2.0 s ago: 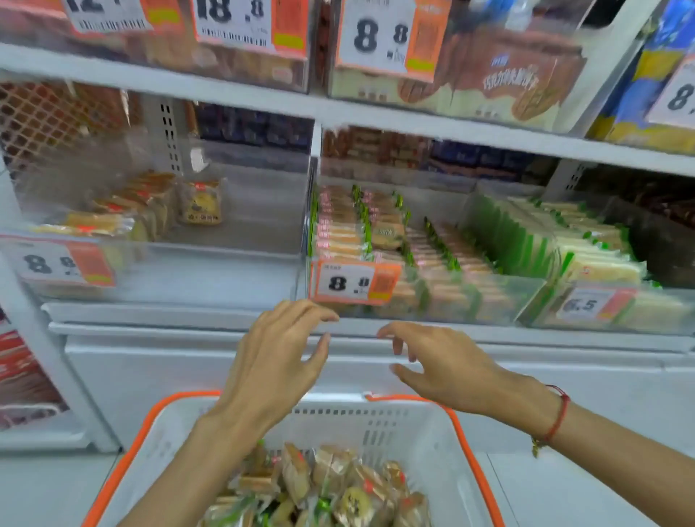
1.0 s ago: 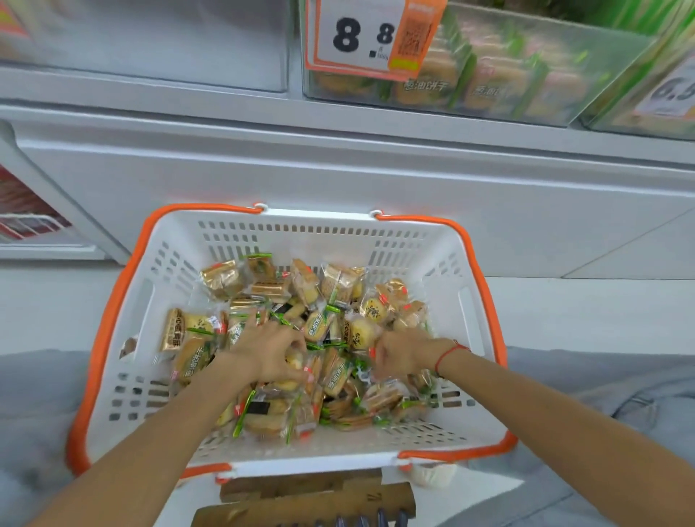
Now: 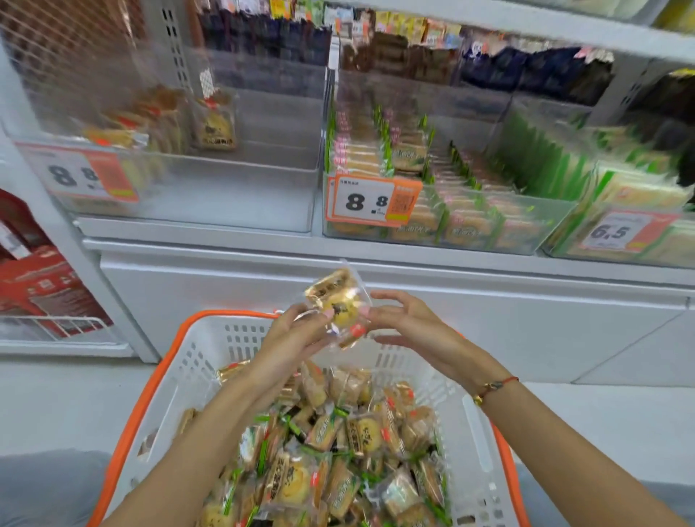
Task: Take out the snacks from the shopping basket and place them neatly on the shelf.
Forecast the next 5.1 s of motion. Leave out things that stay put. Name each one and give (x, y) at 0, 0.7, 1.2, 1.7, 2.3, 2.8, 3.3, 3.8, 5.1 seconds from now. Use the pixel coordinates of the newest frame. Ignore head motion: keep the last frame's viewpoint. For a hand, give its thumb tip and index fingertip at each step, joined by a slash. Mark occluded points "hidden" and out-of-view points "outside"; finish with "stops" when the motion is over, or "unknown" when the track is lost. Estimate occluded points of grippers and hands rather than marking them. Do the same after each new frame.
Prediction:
yellow pastry in clear and gold wrapper: (338, 304) (256, 192) (222, 98) (215, 132) (204, 129) stops
yellow pastry in clear and gold wrapper: (293, 480) (293, 480) (293, 480) (293, 480) (293, 480) (293, 480) (293, 480) (293, 480) (179, 148)
left hand: (336, 314)/(331, 304) (188, 177)/(221, 178) (24, 89)/outside (30, 86)/outside (36, 84)/outside (126, 100)/(119, 90) (250, 367)/(258, 360) (257, 491)/(262, 429) (52, 132)/(39, 123)
right hand: (357, 309)/(363, 296) (254, 193)/(245, 144) (209, 85)/(214, 63) (220, 128)/(216, 112) (209, 131)/(201, 109) (217, 137)/(211, 133) (333, 381)/(328, 377) (295, 488)/(309, 472) (183, 141)/(176, 102)

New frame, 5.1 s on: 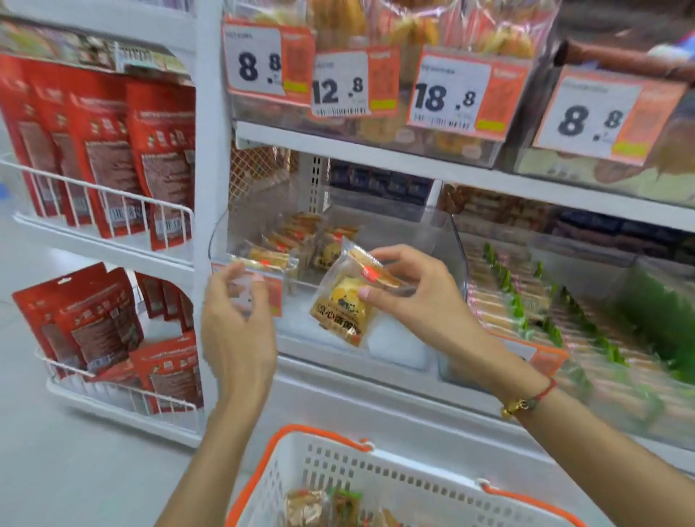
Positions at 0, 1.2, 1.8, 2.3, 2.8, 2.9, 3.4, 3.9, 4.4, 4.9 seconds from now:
yellow pastry in clear and gold wrapper: (350, 296) (329, 256) (334, 260) stops
green-edged biscuit packet: hidden hidden hidden hidden hidden hidden outside (433, 509) (524, 427) (597, 302)
left hand: (258, 271)/(247, 261) (248, 234)/(203, 209) (354, 306)/(356, 291) outside outside outside outside (434, 525)/(432, 500) (512, 429)/(513, 410) (524, 325)/(464, 253)
right hand: (356, 291)/(360, 262) (329, 256)/(326, 241) (377, 336)/(371, 326) outside outside outside outside (473, 472)/(450, 510) (528, 436)/(523, 420) (596, 312)/(604, 302)

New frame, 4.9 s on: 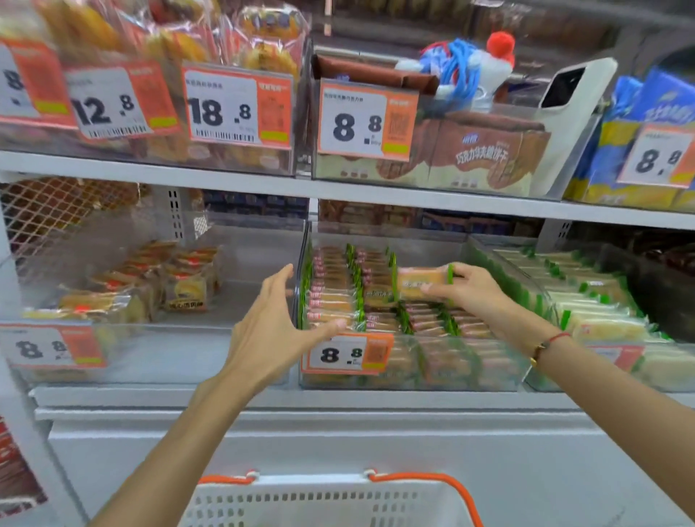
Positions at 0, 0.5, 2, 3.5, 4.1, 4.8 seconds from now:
green-edged biscuit packet: (421, 283) (390, 296) (380, 295) stops
left hand: (346, 319)/(295, 259) (346, 331)/(306, 258) (345, 330)/(304, 260) outside/(288, 514) outside outside
right hand: (421, 292)/(427, 282) (386, 303)/(384, 282) (387, 286)/(379, 282) outside/(371, 518) outside outside

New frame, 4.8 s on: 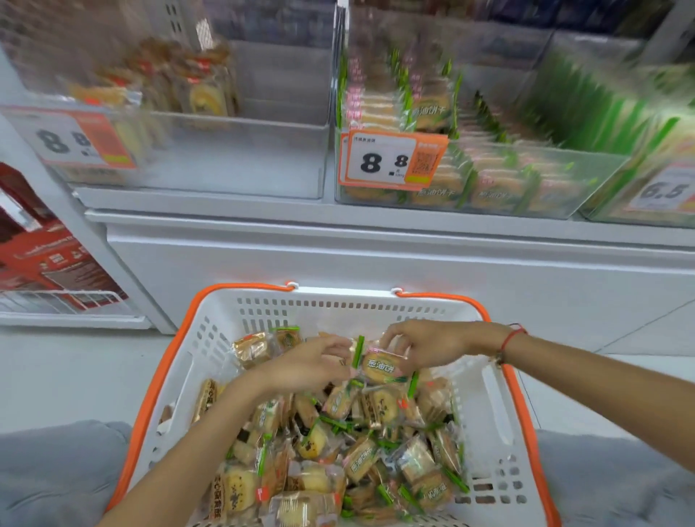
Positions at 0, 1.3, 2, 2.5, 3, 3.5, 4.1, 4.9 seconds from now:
green-edged biscuit packet: (380, 365) (440, 112) (431, 115) (435, 111) (435, 111) (435, 111) (435, 111) hidden
green-edged biscuit packet: (339, 400) (339, 400) (339, 400) (339, 400) (339, 400) (339, 400) (357, 355) (473, 77)
left hand: (358, 371)/(358, 339) (393, 121)/(343, 35) (394, 122)/(345, 36) (383, 119)/(361, 51) (329, 321)/(333, 299) (316, 421)/(320, 393) (347, 369)/(341, 336) (409, 97)/(390, 20)
right hand: (392, 371)/(378, 351) (439, 112)/(443, 96) (431, 107)/(435, 94) (463, 101)/(462, 71) (401, 342)/(394, 333) (373, 435)/(357, 416) (365, 361)/(362, 345) (471, 102)/(472, 58)

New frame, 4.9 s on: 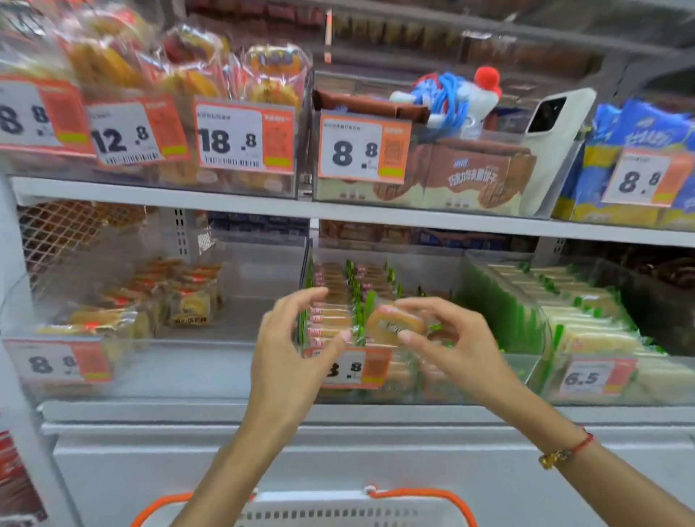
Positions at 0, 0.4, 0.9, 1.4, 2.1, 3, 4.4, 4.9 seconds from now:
green-edged biscuit packet: outside outside outside outside outside outside (392, 319) (381, 325)
left hand: (350, 334)/(331, 290) (340, 347)/(306, 281) (336, 345)/(304, 280) (336, 348)/(297, 281) outside outside (338, 343)/(297, 283) (338, 341)/(298, 285)
right hand: (397, 334)/(393, 307) (385, 324)/(375, 309) (373, 318)/(372, 307) (385, 323)/(374, 306) outside outside (396, 322)/(390, 306) (382, 326)/(380, 310)

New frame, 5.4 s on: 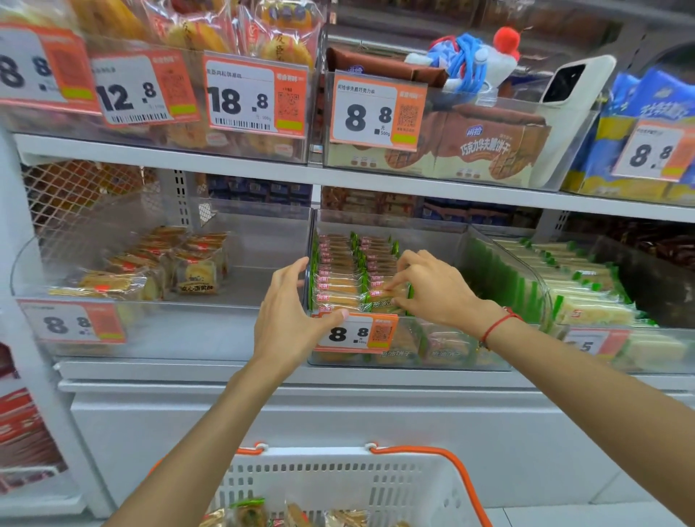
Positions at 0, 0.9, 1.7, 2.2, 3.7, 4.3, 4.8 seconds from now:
green-edged biscuit packet: hidden outside outside (363, 462) (392, 300) stops
left hand: (348, 310)/(307, 254) outside outside (350, 456)/(355, 450) (350, 318)/(311, 260) (327, 349)/(318, 296) (251, 509)/(260, 504)
right hand: (388, 295)/(381, 283) outside outside (377, 452)/(366, 446) (388, 302)/(389, 295) (398, 319)/(397, 312) (331, 508)/(324, 504)

